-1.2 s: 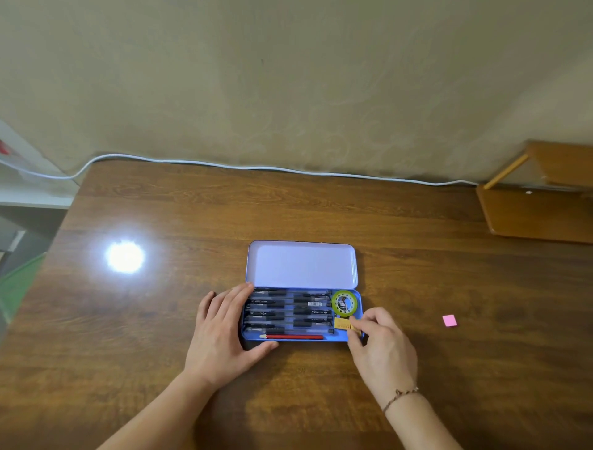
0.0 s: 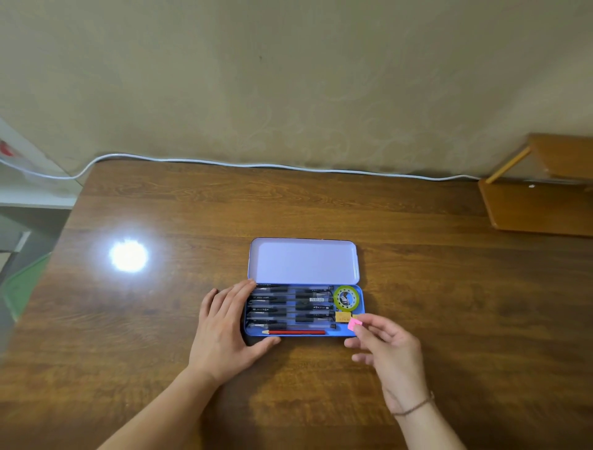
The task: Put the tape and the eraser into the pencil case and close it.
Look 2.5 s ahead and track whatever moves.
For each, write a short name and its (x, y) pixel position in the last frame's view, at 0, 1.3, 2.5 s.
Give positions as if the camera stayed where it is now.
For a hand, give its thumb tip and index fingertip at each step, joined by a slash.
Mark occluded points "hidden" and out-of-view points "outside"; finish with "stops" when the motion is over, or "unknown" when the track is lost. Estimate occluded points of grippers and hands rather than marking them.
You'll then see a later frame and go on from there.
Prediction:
small pink eraser: (355, 325) (342, 329) hidden
blue tin pencil case: (304, 289) (304, 289) (304, 308)
left hand: (280, 335)/(256, 281) (275, 331)/(254, 281) (297, 329)/(279, 302)
right hand: (353, 327)/(356, 318) (350, 328)/(361, 324) (334, 321)/(343, 297)

